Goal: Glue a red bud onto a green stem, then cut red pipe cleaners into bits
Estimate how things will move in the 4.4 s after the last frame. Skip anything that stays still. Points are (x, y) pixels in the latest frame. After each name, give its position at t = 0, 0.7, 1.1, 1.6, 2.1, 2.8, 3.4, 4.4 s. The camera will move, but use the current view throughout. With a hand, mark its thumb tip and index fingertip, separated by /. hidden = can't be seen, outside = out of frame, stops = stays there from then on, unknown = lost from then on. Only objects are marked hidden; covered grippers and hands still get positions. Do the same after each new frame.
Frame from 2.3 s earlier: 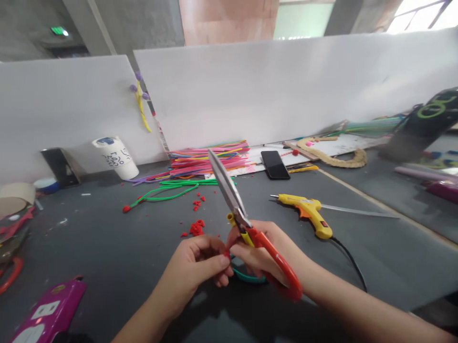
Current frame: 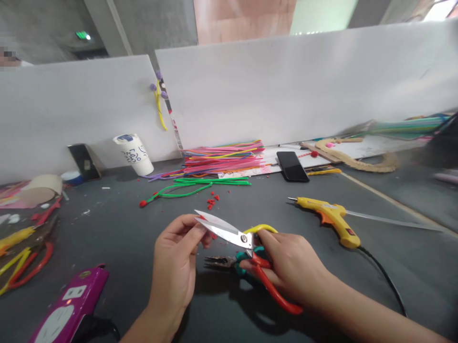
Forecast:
scissors with red and yellow handles: (250, 243) (249, 243) (249, 243) (262, 223) (261, 229) (265, 226) (263, 227) (262, 219)
small red pipe cleaner piece: (202, 218) (202, 219) (202, 220) (239, 242) (247, 258) (250, 254) (246, 254) (204, 204)
left hand: (205, 223)/(205, 224) (206, 223)/(205, 225) (204, 222)/(203, 221) (242, 247)/(239, 250) (244, 241)/(248, 261) unknown
right hand: (245, 259)/(259, 252) (244, 259)/(261, 257) (246, 256)/(263, 257) (250, 246)/(251, 247) (250, 248)/(255, 255) (252, 248)/(256, 250) (249, 245)/(257, 251) (267, 233)/(276, 239)

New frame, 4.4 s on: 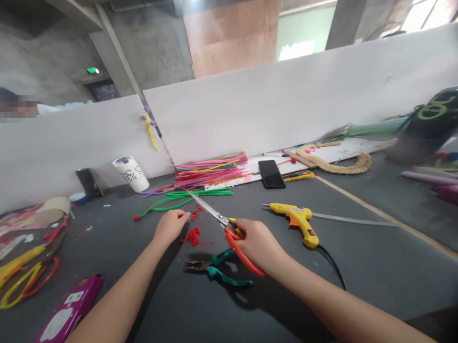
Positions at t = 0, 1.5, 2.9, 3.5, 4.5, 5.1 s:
scissors with red and yellow handles: (228, 226) (227, 229) (227, 238) stops
small red pipe cleaner piece: hidden (219, 248) (191, 227) (178, 221) stops
left hand: (190, 218)/(188, 214) (222, 246)/(218, 240) (193, 231)/(191, 230) (181, 225)/(180, 224) (181, 224)/(180, 222) (178, 223)/(178, 222)
right hand: (232, 237)/(239, 242) (222, 250)/(226, 251) (212, 259)/(229, 251) (218, 258)/(237, 253) (217, 258)/(237, 251) (215, 262)/(236, 252)

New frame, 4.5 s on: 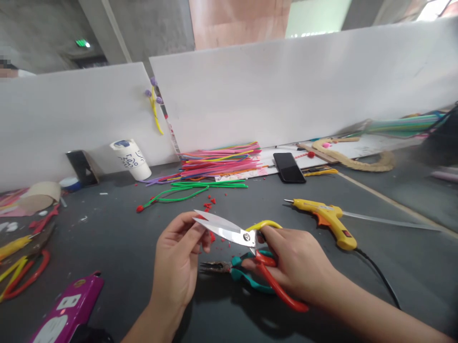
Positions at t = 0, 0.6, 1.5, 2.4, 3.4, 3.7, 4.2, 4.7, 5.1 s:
scissors with red and yellow handles: (253, 241) (253, 240) (251, 243) (251, 242) (271, 229) (264, 233) (256, 228) (254, 229) (252, 231)
small red pipe cleaner piece: (200, 217) (200, 215) (198, 214) (196, 214) (249, 256) stops
left hand: (205, 221)/(204, 218) (202, 220)/(203, 218) (202, 218)/(202, 217) (200, 219)/(200, 215) (252, 260)/(249, 264) (250, 255)/(250, 256) (245, 261)/(248, 261) (241, 256)/(242, 270) (246, 258)/(247, 260)
right hand: (246, 262)/(266, 252) (244, 266)/(266, 254) (243, 261)/(263, 256) (244, 256)/(266, 256) (255, 255)/(256, 256) (256, 258)/(258, 258) (257, 253)/(258, 256) (256, 255)/(258, 256) (254, 255)/(256, 257)

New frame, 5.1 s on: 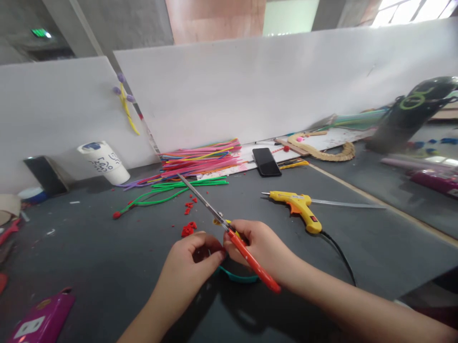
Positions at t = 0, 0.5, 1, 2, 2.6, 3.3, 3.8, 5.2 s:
scissors with red and yellow handles: (227, 227) (230, 232) (227, 240) (227, 240) (226, 239) (235, 230) (226, 230) (228, 237)
small red pipe cleaner piece: (224, 251) (189, 224) (173, 220) (172, 219) (176, 221) (223, 257) (221, 252) (172, 220)
left hand: (222, 253)/(223, 254) (192, 227)/(189, 228) (174, 225)/(174, 224) (175, 223)/(174, 222) (179, 226)/(177, 222) (223, 258)/(221, 259) (221, 256)/(223, 256) (178, 225)/(178, 224)
right hand: (229, 249)/(230, 250) (219, 256)/(238, 244) (222, 260)/(237, 250) (219, 257)/(239, 252) (221, 253)/(239, 255) (227, 254)/(231, 256) (227, 252)/(233, 253) (224, 254)/(241, 247)

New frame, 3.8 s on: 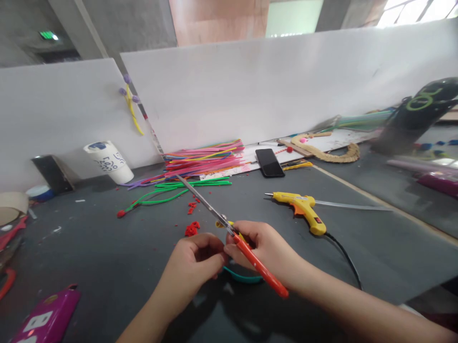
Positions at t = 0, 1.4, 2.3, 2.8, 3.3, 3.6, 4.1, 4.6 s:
scissors with red and yellow handles: (230, 230) (232, 237) (232, 238) (231, 234) (241, 228) (233, 229) (236, 228) (232, 237)
small red pipe cleaner piece: (225, 252) (178, 218) (179, 218) (195, 227) (230, 254) (229, 252) (206, 230) (180, 218)
left hand: (226, 255)/(227, 256) (183, 223)/(184, 223) (184, 223)/(185, 226) (197, 228)/(196, 231) (231, 258)/(228, 263) (229, 256)/(230, 257) (207, 234)/(206, 235) (185, 222)/(185, 219)
right hand: (232, 251)/(237, 253) (228, 254)/(244, 247) (226, 255)/(244, 251) (228, 249)/(244, 253) (232, 252)/(235, 253) (238, 257)/(240, 257) (228, 253)/(242, 249) (228, 255)/(244, 244)

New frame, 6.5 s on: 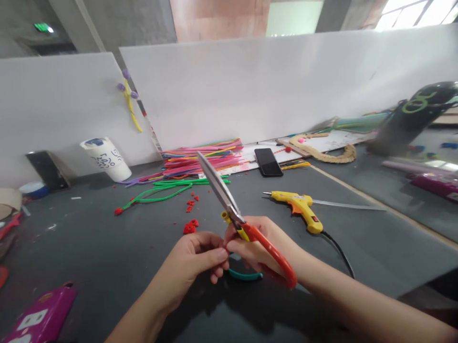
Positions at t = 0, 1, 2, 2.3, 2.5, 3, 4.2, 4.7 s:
scissors with red and yellow handles: (240, 221) (244, 213) (237, 209) (238, 209) (237, 209) (236, 209) (232, 222) (236, 216)
small red pipe cleaner piece: (226, 247) (223, 245) (180, 208) hidden hidden hidden hidden hidden
small red pipe cleaner piece: hidden hidden hidden hidden hidden (196, 223) (222, 240) (227, 235)
left hand: (230, 252)/(228, 257) (224, 246)/(222, 251) (181, 210)/(179, 204) (170, 218)/(175, 218) (172, 223)/(177, 227) (192, 221)/(199, 221) (219, 233)/(222, 243) (216, 237)/(204, 260)
right hand: (229, 246)/(231, 247) (231, 231)/(238, 241) (236, 229)/(241, 233) (236, 228)/(244, 233) (235, 228)/(245, 233) (236, 229)/(244, 233) (233, 245)/(230, 244) (236, 241)/(233, 239)

